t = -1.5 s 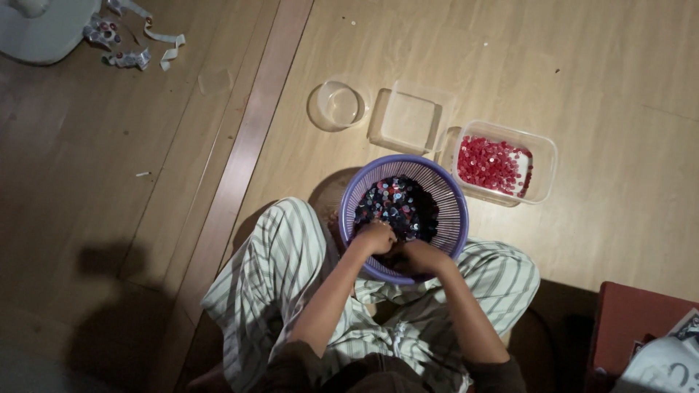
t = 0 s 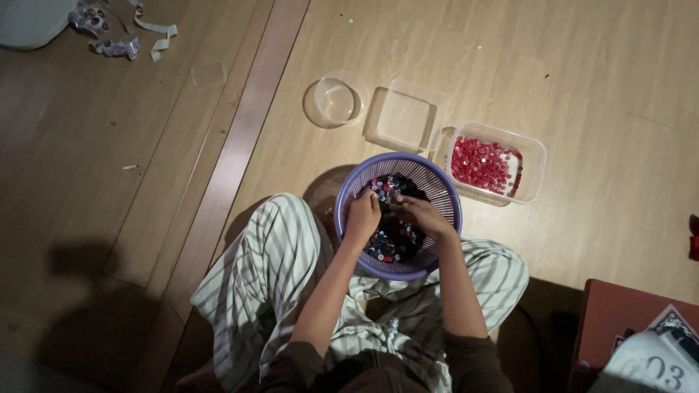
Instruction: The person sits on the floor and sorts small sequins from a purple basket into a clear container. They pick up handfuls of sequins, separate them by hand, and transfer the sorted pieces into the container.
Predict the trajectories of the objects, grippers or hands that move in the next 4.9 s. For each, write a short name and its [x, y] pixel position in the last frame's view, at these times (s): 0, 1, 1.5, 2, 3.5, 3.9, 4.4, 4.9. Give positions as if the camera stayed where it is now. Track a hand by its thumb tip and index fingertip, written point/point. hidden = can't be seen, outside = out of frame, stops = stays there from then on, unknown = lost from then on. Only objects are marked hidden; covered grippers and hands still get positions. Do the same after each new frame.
left hand: [376, 197]/[377, 203] [380, 202]/[381, 201] [391, 200]/[389, 191] [383, 187]/[383, 182] [395, 204]/[397, 206] [390, 202]/[391, 204] [392, 199]/[396, 200] [390, 192]/[394, 193]
right hand: [401, 204]/[394, 196] [388, 223]/[388, 220] [395, 200]/[394, 194] [397, 198]/[395, 191] [474, 171]/[479, 164] [431, 189]/[427, 182] [416, 204]/[406, 201] [412, 206]/[406, 206]

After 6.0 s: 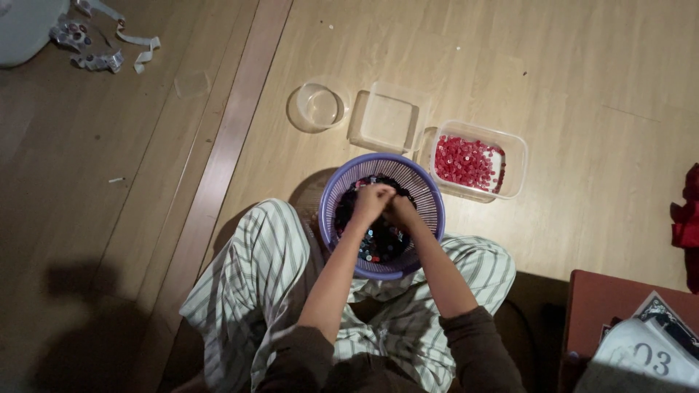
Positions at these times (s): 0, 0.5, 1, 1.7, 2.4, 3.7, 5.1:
left hand: [393, 187]/[393, 184] [442, 172]/[437, 154] [394, 215]/[395, 203] [373, 202]/[374, 197] [377, 207]/[377, 208] [377, 199]/[379, 196] [362, 204]/[366, 195]
right hand: [387, 210]/[389, 209] [396, 209]/[399, 199] [396, 209]/[396, 200] [394, 208]/[389, 204] [389, 214]/[387, 210] [458, 171]/[462, 164] [380, 228]/[377, 222]

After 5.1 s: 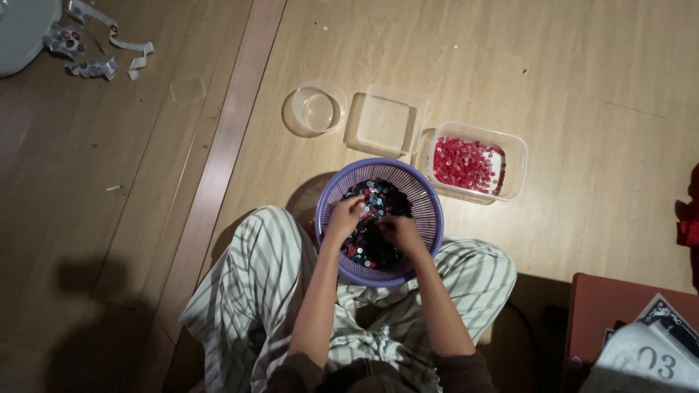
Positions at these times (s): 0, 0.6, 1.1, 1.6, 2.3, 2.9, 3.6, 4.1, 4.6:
left hand: [362, 206]/[365, 196] [371, 203]/[374, 199] [363, 198]/[367, 194] [372, 196]/[370, 190] [388, 170]/[394, 160] [368, 209]/[372, 194] [371, 213]/[370, 211] [373, 202]/[368, 199] [371, 206]/[372, 202]
right hand: [380, 229]/[378, 223] [395, 208]/[389, 202] [393, 209]/[392, 200] [371, 222]/[371, 215] [421, 189]/[419, 182] [421, 180]/[418, 170] [389, 220]/[386, 217] [375, 214]/[374, 212] [377, 216]/[378, 209]

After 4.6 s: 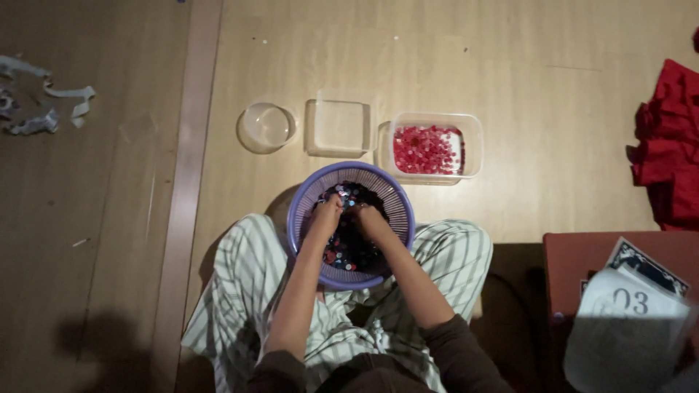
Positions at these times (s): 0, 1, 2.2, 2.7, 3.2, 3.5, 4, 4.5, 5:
purple plastic basket: [351, 225] [351, 225] [370, 210] stops
left hand: [339, 211]/[339, 207] [409, 168]/[402, 166] [359, 215]/[362, 209] [351, 218]/[355, 213] [351, 229]/[343, 223] [351, 222]/[343, 218] [343, 218]/[339, 209] [388, 193]/[382, 186] [417, 158]/[410, 140]
right hand: [348, 220]/[348, 212] [432, 160]/[442, 150] [420, 186]/[416, 168] [376, 205]/[373, 206] [376, 207]/[370, 205] [391, 170]/[395, 167] [363, 226]/[358, 223] [351, 245]/[353, 237] [370, 213]/[379, 209]

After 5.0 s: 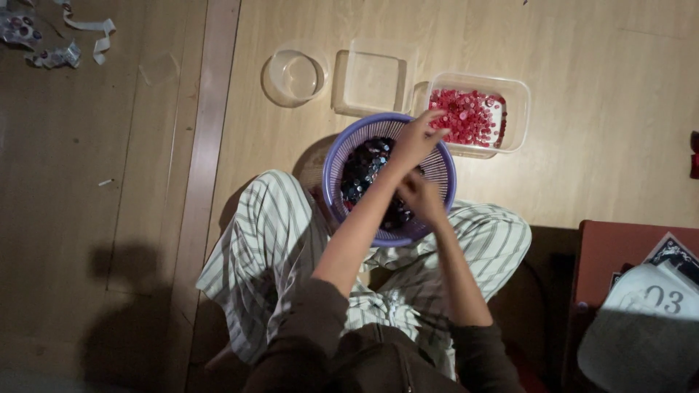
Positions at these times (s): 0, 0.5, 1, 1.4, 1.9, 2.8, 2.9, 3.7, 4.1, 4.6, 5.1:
left hand: [455, 132]/[451, 111] [379, 179]/[385, 175] [374, 237]/[374, 190] [370, 179]/[368, 158] [369, 177]/[368, 183] [445, 144]/[446, 128] [450, 140]/[449, 115] [380, 190]/[386, 192] [374, 216]/[383, 207] [384, 201]/[387, 204] [384, 186]/[390, 183]
right hand: [393, 186]/[403, 183] [452, 143]/[453, 125] [379, 236]/[389, 200] [389, 186]/[399, 169] [403, 186]/[405, 181] [384, 208]/[387, 205] [387, 209]/[390, 207] [465, 143]/[473, 134] [417, 182]/[415, 177] [398, 193]/[399, 185] [390, 207]/[389, 197]

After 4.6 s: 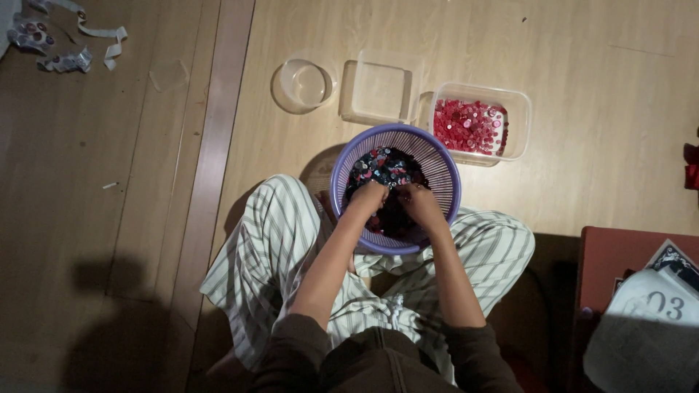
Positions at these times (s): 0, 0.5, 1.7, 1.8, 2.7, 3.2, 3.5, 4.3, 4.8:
left hand: [384, 205]/[387, 209] [384, 192]/[389, 189] [369, 202]/[364, 197] [367, 205]/[361, 199] [366, 201]/[367, 199] [386, 193]/[388, 190] [395, 188]/[397, 180] [394, 192]/[392, 187] [414, 157]/[408, 149]
right hand: [398, 198]/[399, 190] [390, 211]/[389, 201] [404, 182]/[406, 178] [402, 182]/[405, 177] [403, 181]/[404, 178] [402, 182]/[403, 178] [403, 181]/[406, 177] [440, 157]/[442, 153] [385, 192]/[387, 182]

